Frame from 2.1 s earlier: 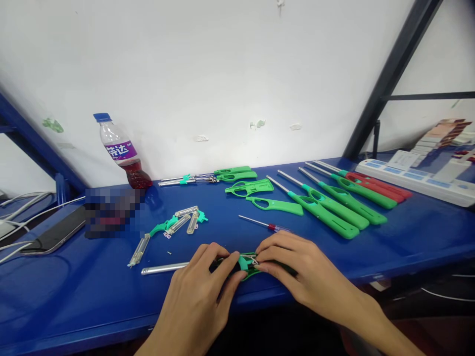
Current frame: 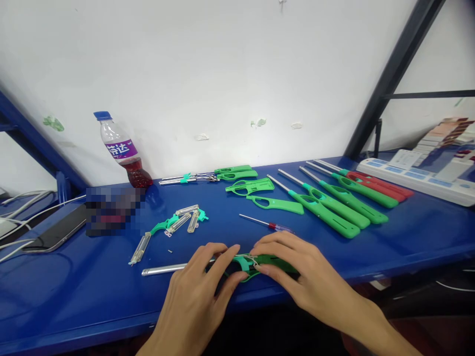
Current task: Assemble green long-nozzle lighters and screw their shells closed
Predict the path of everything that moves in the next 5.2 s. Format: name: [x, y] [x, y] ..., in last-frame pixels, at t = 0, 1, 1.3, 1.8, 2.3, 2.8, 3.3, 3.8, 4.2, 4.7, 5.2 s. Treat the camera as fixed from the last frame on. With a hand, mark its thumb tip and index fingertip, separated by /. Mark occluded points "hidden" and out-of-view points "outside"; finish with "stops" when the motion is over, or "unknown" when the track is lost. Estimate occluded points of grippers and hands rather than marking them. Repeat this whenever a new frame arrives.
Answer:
clear plastic fuel tank: [193, 222] [193, 222] [193, 222] [188, 218] [232, 230] [278, 243] [285, 242] [286, 238] [281, 237] [276, 244] [277, 247]
small metal valve piece: hidden hidden hidden [196, 226] [196, 226] [196, 226] [197, 225] [197, 223] [242, 231] [255, 238] [261, 246]
left hand: [240, 268]/[240, 246] [224, 262]/[233, 252] [190, 227]/[192, 214] [178, 224]/[184, 221] [215, 237]/[221, 228] [250, 249]/[259, 237] [195, 222]/[199, 221] [197, 221]/[199, 227] [241, 228]/[241, 232] [255, 235]/[255, 238] [263, 241]/[266, 251]
right hand: [261, 265]/[250, 263] [263, 264]/[255, 265] [265, 262]/[254, 264] [266, 263]/[255, 269] [267, 259]/[252, 239] [276, 243]/[268, 249] [277, 240]/[283, 256] [276, 241]/[280, 248] [275, 244]/[276, 247] [271, 247]/[273, 247] [271, 250]/[270, 249]

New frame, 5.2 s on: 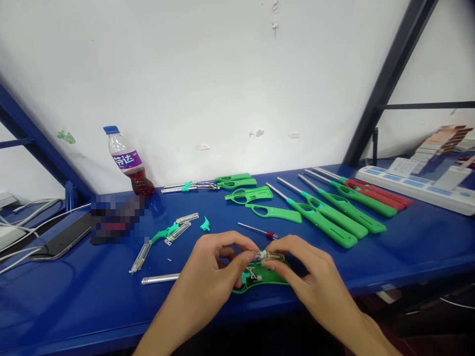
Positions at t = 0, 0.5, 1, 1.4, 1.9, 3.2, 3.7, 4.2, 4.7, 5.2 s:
clear plastic fuel tank: [272, 257] [267, 260] [262, 265] [278, 251] [277, 250] [268, 255] stops
small metal valve piece: [257, 255] [254, 260] [252, 264] [264, 242] [262, 241] [252, 252] [250, 256] stops
left hand: [258, 250]/[262, 260] [256, 258]/[246, 264] [254, 258]/[226, 264] [248, 252]/[254, 253] [251, 260]/[256, 270] [237, 242]/[245, 248] [241, 249]/[250, 260] stops
right hand: [267, 260]/[267, 259] [270, 262]/[254, 252] [270, 263]/[250, 254] [276, 254]/[266, 248] [274, 255]/[264, 245] [270, 257]/[256, 249] [270, 260]/[254, 250] [269, 260]/[253, 250] [271, 259]/[255, 250] [272, 259]/[257, 252]

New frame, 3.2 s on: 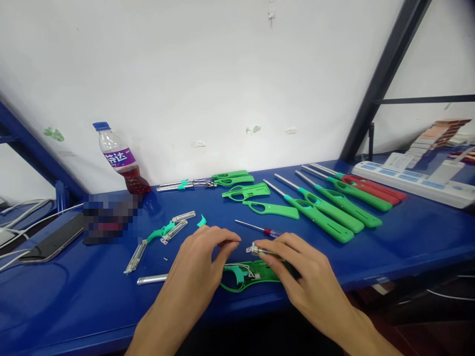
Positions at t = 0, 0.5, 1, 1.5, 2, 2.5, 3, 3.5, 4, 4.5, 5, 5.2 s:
left hand: [234, 240]/[242, 246] [237, 247]/[247, 257] [235, 248]/[244, 259] [233, 250]/[244, 263] [236, 249]/[246, 260] [238, 248]/[248, 259] [238, 250]/[247, 256] [238, 249]/[246, 259] [241, 249]/[249, 259] [240, 252]/[250, 264] [233, 264]/[242, 256] [230, 266]/[241, 266]
right hand: [267, 255]/[252, 246] [267, 257]/[251, 248] [266, 257]/[250, 247] [268, 256]/[252, 248] [269, 256]/[254, 250] [270, 255]/[256, 249] [269, 255]/[257, 247] [272, 255]/[255, 248] [273, 256]/[256, 249] [273, 257]/[256, 251] [269, 250]/[261, 245] [270, 248]/[264, 251]

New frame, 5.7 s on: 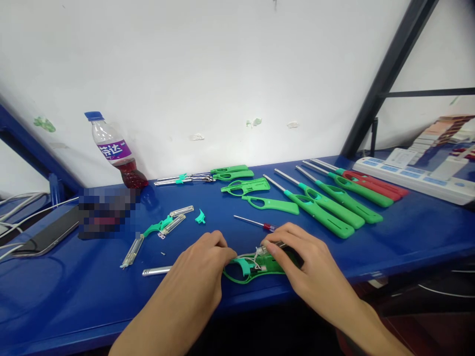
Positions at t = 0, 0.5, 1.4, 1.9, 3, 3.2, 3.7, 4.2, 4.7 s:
clear plastic fuel tank: [272, 248] [269, 251] [269, 257] stops
left hand: [214, 260]/[237, 267] [217, 253]/[231, 265] [209, 262]/[232, 268] [215, 259]/[231, 267] [243, 278]/[254, 269] [240, 278]/[253, 273] [245, 278]/[253, 275] [227, 268]/[255, 274] [218, 268]/[251, 268]
right hand: [269, 243]/[264, 250] [271, 244]/[261, 251] [273, 256]/[266, 263] stops

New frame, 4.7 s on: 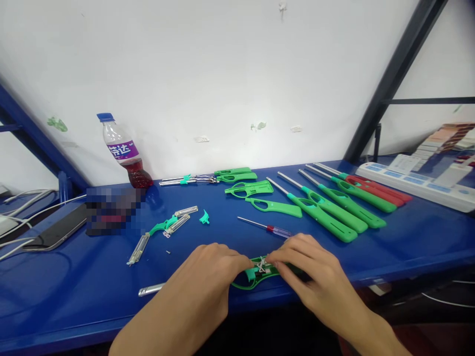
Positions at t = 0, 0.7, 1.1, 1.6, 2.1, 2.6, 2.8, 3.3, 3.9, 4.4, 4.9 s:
green long-nozzle lighter body: [244, 274] [245, 272] [246, 272] [244, 269] [244, 268] [246, 269] [246, 269] [245, 268] [247, 265] [244, 261] [244, 261]
left hand: [222, 267]/[254, 268] [227, 265]/[258, 272] [228, 266]/[252, 277] [224, 260]/[247, 278] [222, 258]/[248, 272] [220, 265]/[256, 269] [219, 266]/[257, 269] [226, 256]/[248, 273] [233, 250]/[254, 268] [237, 253]/[251, 264] [236, 257]/[256, 254]
right hand: [276, 257]/[267, 264] [277, 258]/[268, 262] [269, 267]/[263, 260] [271, 275]/[263, 259] [271, 272]/[264, 267] [270, 272]/[264, 267] [270, 273]/[265, 268] [270, 271]/[263, 262] [266, 270]/[258, 249] [267, 267]/[259, 249] [277, 212]/[266, 205]

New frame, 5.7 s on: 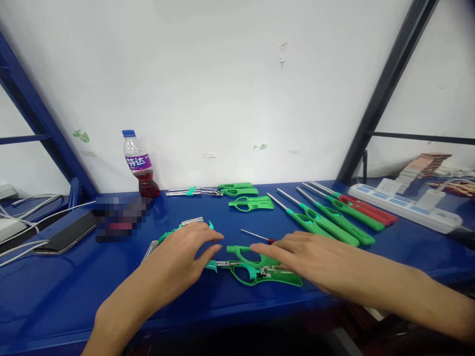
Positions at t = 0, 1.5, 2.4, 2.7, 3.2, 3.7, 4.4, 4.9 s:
green long-nozzle lighter body: [239, 269] [241, 270] [240, 260] [244, 257] [259, 256] [262, 264] [266, 263] [234, 245]
green lighter shell half: [261, 257] [264, 271] [262, 266] [268, 265] [281, 265] [282, 270] [284, 266] [256, 247]
left hand: [217, 244]/[224, 240] [218, 263]/[225, 267] [220, 252]/[229, 257] [206, 247]/[218, 230] [235, 238]/[245, 242] [236, 248]/[244, 261] [239, 247]/[262, 249] [216, 244]/[223, 237]
right hand: [302, 259]/[252, 249] [273, 280]/[249, 267] [262, 282]/[253, 261] [264, 279]/[257, 260] [271, 277]/[269, 259] [274, 287]/[266, 262] [278, 280]/[270, 279] [271, 266]/[261, 248]

